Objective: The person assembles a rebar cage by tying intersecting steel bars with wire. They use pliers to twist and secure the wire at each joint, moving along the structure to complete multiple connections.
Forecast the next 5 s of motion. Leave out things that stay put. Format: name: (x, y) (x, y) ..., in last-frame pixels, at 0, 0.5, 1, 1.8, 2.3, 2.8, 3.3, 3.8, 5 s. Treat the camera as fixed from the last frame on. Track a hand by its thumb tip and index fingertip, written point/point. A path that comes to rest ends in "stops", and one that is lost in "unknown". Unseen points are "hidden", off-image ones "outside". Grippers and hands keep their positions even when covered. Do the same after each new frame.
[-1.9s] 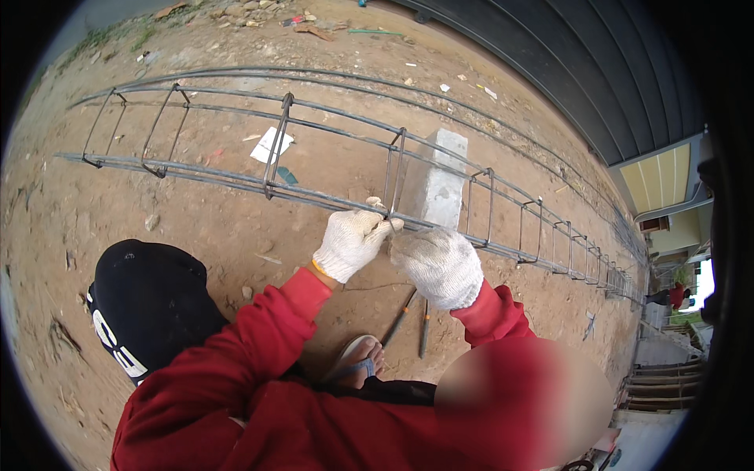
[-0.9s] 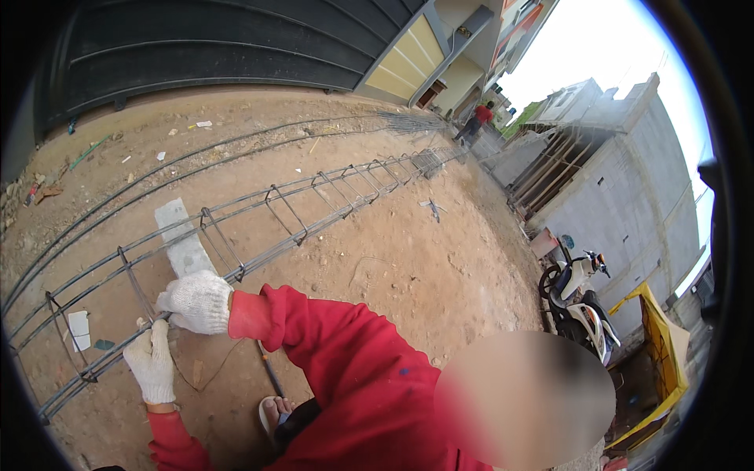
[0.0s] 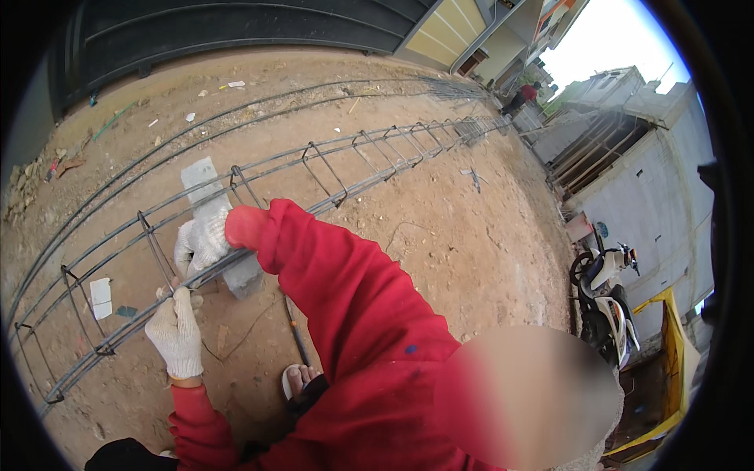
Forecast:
length of thin tie wire: (226, 356) (227, 351) (235, 352) (231, 389) (258, 344) (189, 186) (176, 155) (196, 169) (197, 356)
left hand: (178, 290)/(188, 296) (188, 293)/(194, 305) (204, 292)/(199, 300) (196, 306)/(194, 310) (191, 295)/(207, 286) (182, 312)/(214, 313) (183, 300)/(207, 283) (162, 303)/(174, 311) (205, 359)/(207, 368)
right hand: (197, 287)/(192, 277) (201, 283)/(204, 279) (191, 267)/(192, 256) (195, 305)/(208, 298) (211, 294)/(199, 282) (171, 244)/(169, 245) (152, 210)/(145, 222) (167, 223)/(162, 243) (328, 310)/(329, 295)

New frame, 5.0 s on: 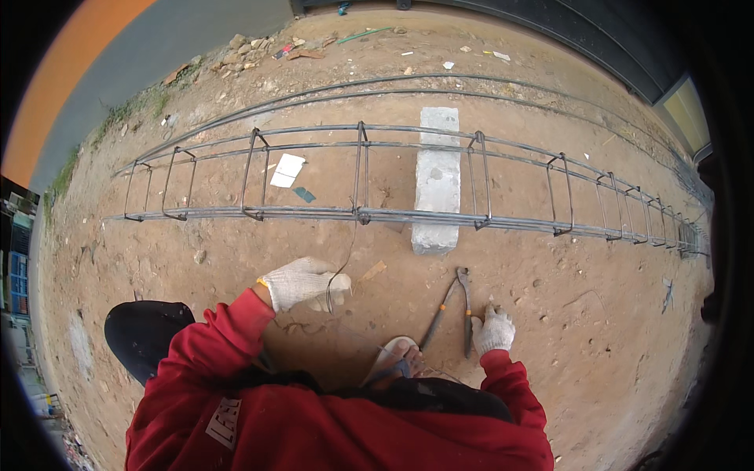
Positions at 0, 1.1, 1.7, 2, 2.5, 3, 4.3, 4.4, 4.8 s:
pliers with orange-banded handles: (455, 307) (494, 265) (455, 240) (441, 240) (434, 233) (453, 238) (448, 211) (464, 204) (492, 185)
length of thin tie wire: (338, 271) (442, 299) (438, 290) (421, 293) (414, 293) (433, 281) outside (547, 249) (574, 125)
left hand: (342, 279)/(338, 285) (511, 325)/(530, 299) (507, 280)/(529, 303) (431, 248)/(488, 262) (424, 246)/(484, 260) (424, 247)/(503, 269) (403, 169)/(452, 135) (419, 159)/(464, 133) (441, 144)/(487, 146)
right hand: (478, 318)/(489, 306) (488, 290)/(486, 242) (401, 256)/(398, 201) (422, 255)/(422, 207) (406, 233)/(427, 199) (440, 240)/(466, 210) (508, 210)/(473, 144) (525, 170)/(487, 127) (561, 149)/(507, 130)

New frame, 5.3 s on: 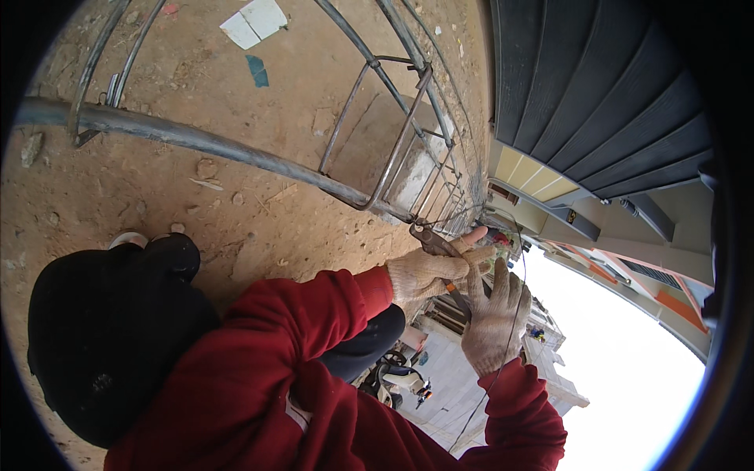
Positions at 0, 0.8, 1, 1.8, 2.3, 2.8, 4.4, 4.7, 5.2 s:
pliers with orange-banded handles: (450, 268) (453, 271) (452, 279) (438, 265) (448, 271) (427, 286) (294, 212) (315, 220) (315, 220)
length of thin tie wire: (518, 300) (514, 311) (510, 334) (430, 304) (433, 337) (434, 367) (347, 224) (352, 236) (330, 259)
left hand: (462, 274)/(482, 232) (468, 259)/(456, 230) (468, 253)/(466, 242) (425, 228)/(424, 221) (434, 221)/(438, 211) (433, 227)/(431, 235) (291, 199)/(286, 200) (336, 224)/(326, 221) (345, 270)/(351, 271)
right hand: (476, 316)/(477, 265) (472, 310)/(477, 295) (460, 329)/(460, 321) (455, 325)/(455, 314) (439, 324)/(489, 288) (411, 320)/(408, 320) (343, 243)/(333, 242) (346, 257)/(334, 255) (321, 290)/(313, 274)

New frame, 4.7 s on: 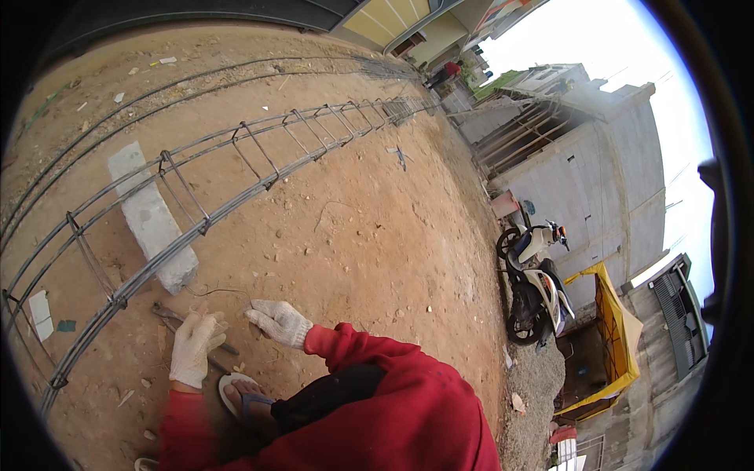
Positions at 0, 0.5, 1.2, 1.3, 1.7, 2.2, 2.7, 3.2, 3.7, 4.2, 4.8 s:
length of thin tie wire: (233, 293) (244, 332) (254, 331) (255, 335) (265, 330) (220, 336) (194, 363) (117, 390) (100, 378) (137, 432) (131, 416)
left hand: (197, 315)/(206, 313) (250, 332)/(266, 319) (272, 339)/(286, 342) (272, 338)/(287, 341) (277, 336)/(289, 343) (237, 345)/(238, 337) (208, 365)/(209, 358) (135, 404)/(138, 396) (111, 393)/(109, 373) (72, 389)/(67, 369) (71, 369)/(82, 375)
right hand: (248, 315)/(249, 321) (279, 356)/(263, 349) (252, 306)/(236, 299) (255, 303)/(238, 298) (250, 293)/(243, 294) (201, 296)/(193, 300) (155, 359)/(146, 359) (83, 371)/(69, 324) (75, 364)/(86, 337) (38, 323)/(34, 296) (29, 347)/(38, 331)

